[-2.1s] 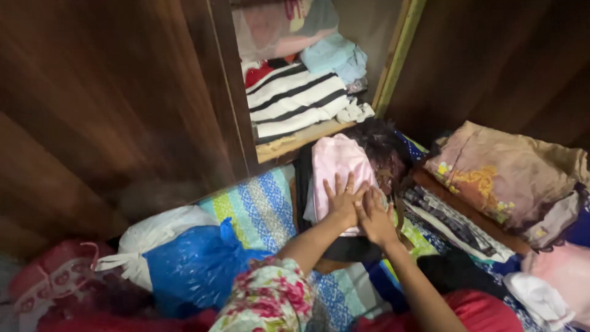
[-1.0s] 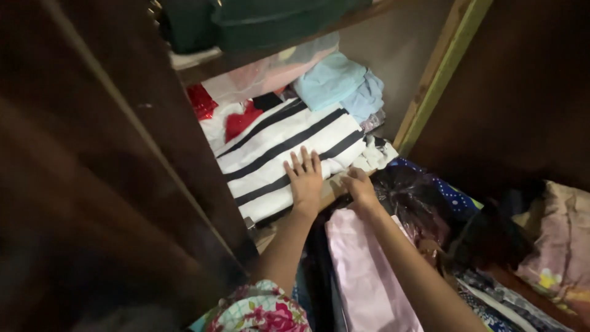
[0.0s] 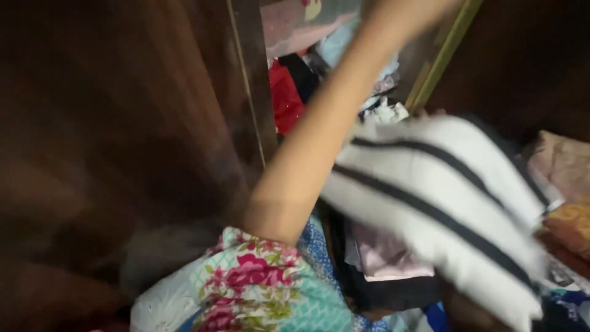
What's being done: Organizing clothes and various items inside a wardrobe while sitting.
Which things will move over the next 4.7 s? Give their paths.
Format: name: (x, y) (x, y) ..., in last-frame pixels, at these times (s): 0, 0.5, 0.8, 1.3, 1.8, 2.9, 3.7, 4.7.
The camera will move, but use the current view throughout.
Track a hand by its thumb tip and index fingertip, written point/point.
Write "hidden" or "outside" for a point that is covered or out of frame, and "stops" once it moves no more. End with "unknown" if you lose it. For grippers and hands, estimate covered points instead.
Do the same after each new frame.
black and white striped cloth: (442, 203) (485, 168) (446, 186) (383, 231) (380, 236) stops
beige satin cloth: (308, 172) (308, 172) (308, 172) (308, 172) (308, 172) (308, 172) (308, 172) (283, 148)
small black garment: hidden hidden hidden (274, 150) (274, 150) (274, 150) (274, 150) (277, 109)
left hand: (440, 49)/(447, 34) (427, 159)/(424, 79) (395, 148)/(379, 123) (357, 197)/(330, 177) (373, 193)/(359, 174) (375, 194)/(385, 174) (379, 199)/(371, 170) (391, 191)/(374, 168)
right hand: (385, 133)/(375, 127) (445, 165)/(432, 163) (457, 197)/(441, 198) (417, 221)/(438, 204) (375, 192)/(380, 173) (377, 195)/(380, 171) (382, 181)/(380, 167) (307, 138)/(310, 134)

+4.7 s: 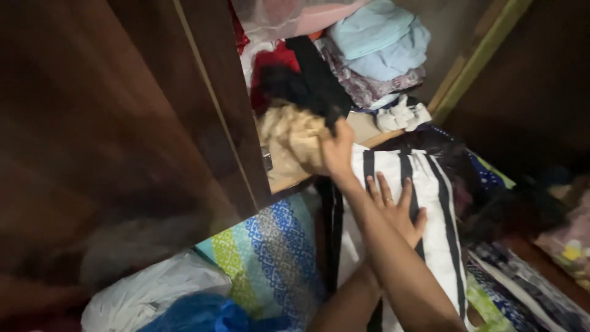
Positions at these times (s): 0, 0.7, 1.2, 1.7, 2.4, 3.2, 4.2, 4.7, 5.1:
black and white striped cloth: (406, 240) (406, 240) (406, 240) (406, 240) (406, 240) (406, 240) (400, 295) (396, 290) (395, 284)
beige satin cloth: (293, 140) (473, 213) (412, 234) (410, 229) (446, 291) (427, 196) (434, 241) stops
small black garment: (290, 89) (516, 133) (422, 199) outside outside stops
left hand: (424, 211)/(406, 179) (427, 219)/(409, 194) (390, 247)/(385, 230) (374, 217)/(362, 212) (411, 232)/(426, 222) (361, 99)/(355, 74) (421, 303)/(407, 277) (408, 278)/(397, 276) (381, 244)/(370, 241)
right hand: (324, 130)/(328, 124) (489, 209)/(508, 170) (428, 214)/(443, 202) outside (440, 320)/(457, 263) (448, 271)/(465, 273) outside/(460, 278) (460, 330)/(484, 280) (478, 322)/(490, 306)

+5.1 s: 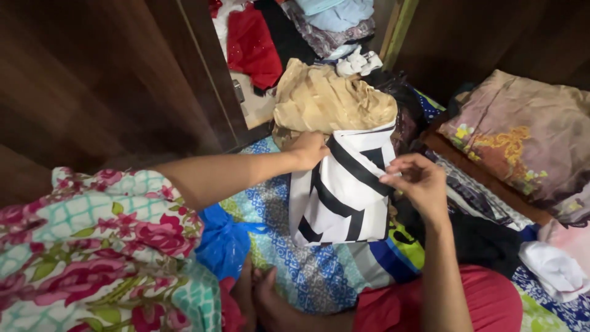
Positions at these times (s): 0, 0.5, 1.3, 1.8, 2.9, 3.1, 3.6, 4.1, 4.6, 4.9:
left hand: (328, 150)/(321, 151) (326, 149)/(323, 149) (336, 166)/(336, 166) (305, 176)/(305, 177) (340, 199)/(336, 198) (336, 199)/(336, 197) (339, 201)/(336, 196) (339, 200)/(337, 198) (334, 205)/(340, 196) (335, 209)/(341, 207)
right hand: (385, 177)/(392, 165) (386, 172)/(391, 169) (384, 182)/(400, 169) (381, 167)/(380, 163) (362, 216)/(361, 188) (356, 204)/(359, 197) (357, 204)/(366, 195) (361, 205)/(365, 192) (361, 207)/(359, 193) (364, 208)/(361, 201)

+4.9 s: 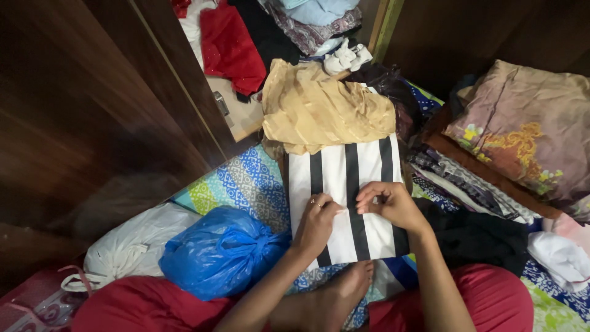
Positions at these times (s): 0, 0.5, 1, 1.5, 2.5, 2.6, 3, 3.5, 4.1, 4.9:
beige satin cloth: (327, 108) (327, 108) (327, 108) (327, 108) (327, 108) (327, 108) (327, 108) (327, 108) (319, 106) (338, 191)
left hand: (333, 211)/(339, 210) (333, 211)/(333, 211) (335, 210)/(332, 210) (340, 209)/(340, 201) (343, 208)/(345, 197) (343, 208)/(345, 198) (343, 208)/(345, 198) (343, 207)/(345, 195) (339, 208)/(343, 189) (332, 162)/(358, 142)
right hand: (363, 208)/(360, 201) (363, 206)/(355, 193) (361, 210)/(352, 193) (351, 209)/(349, 198) (354, 207)/(351, 200) (353, 208)/(351, 201) (353, 206)/(348, 199) (350, 207)/(345, 196) (350, 143)/(357, 111) (371, 216)/(360, 176)

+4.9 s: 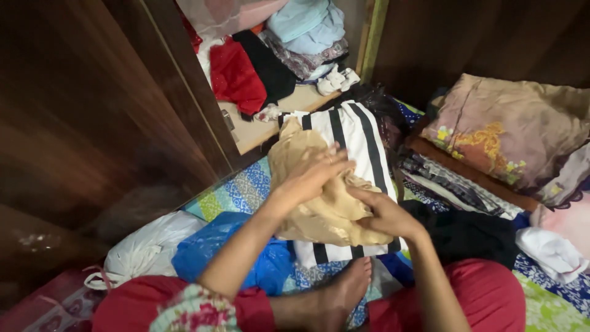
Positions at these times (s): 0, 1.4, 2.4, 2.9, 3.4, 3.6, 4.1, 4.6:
beige satin cloth: (323, 194) (274, 126) (338, 186) (331, 182) (327, 178) (329, 171) (308, 161) (317, 78)
left hand: (322, 175)/(344, 157) (194, 63)/(195, 50) (301, 204)/(298, 177) (296, 195)/(288, 185) (323, 261)/(313, 221) (306, 239)/(307, 216) (257, 159)/(238, 132) (211, 12)/(221, 13)
right hand: (358, 224)/(347, 187) (356, 115)/(378, 99) (383, 178)/(415, 157) (380, 188)/(376, 174) (391, 188)/(379, 163) (393, 181)/(384, 167) (381, 157)/(404, 129) (461, 4)/outside

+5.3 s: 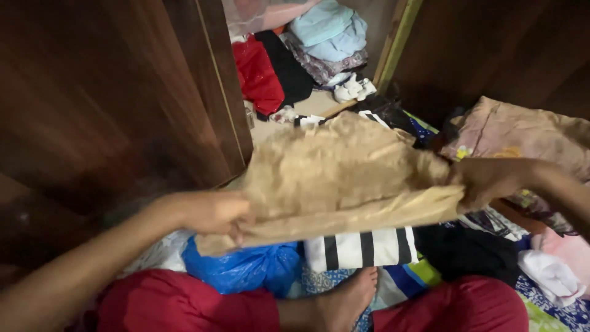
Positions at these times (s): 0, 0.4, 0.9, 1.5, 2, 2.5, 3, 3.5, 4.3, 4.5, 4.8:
beige satin cloth: (336, 184) (328, 154) (339, 158) (339, 170) (407, 50) (371, 169) (364, 154) (382, 147) (556, 129) (539, 131) (550, 119)
left hand: (239, 234)/(241, 229) (234, 155)/(238, 153) (317, 147)/(321, 135) (334, 119)/(338, 131) outside (336, 179)/(346, 170) (344, 121)/(306, 116) (374, 123)/(379, 130) (508, 93)/(483, 86) (485, 87)/(461, 73) (398, 111)/(384, 86)
right hand: (464, 212)/(470, 205) (409, 108)/(407, 90) (361, 180)/(359, 182) (385, 128)/(367, 122) outside (406, 182)/(406, 160) (401, 137)/(412, 142) (399, 135)/(388, 136) outside outside (448, 113)/(470, 83)

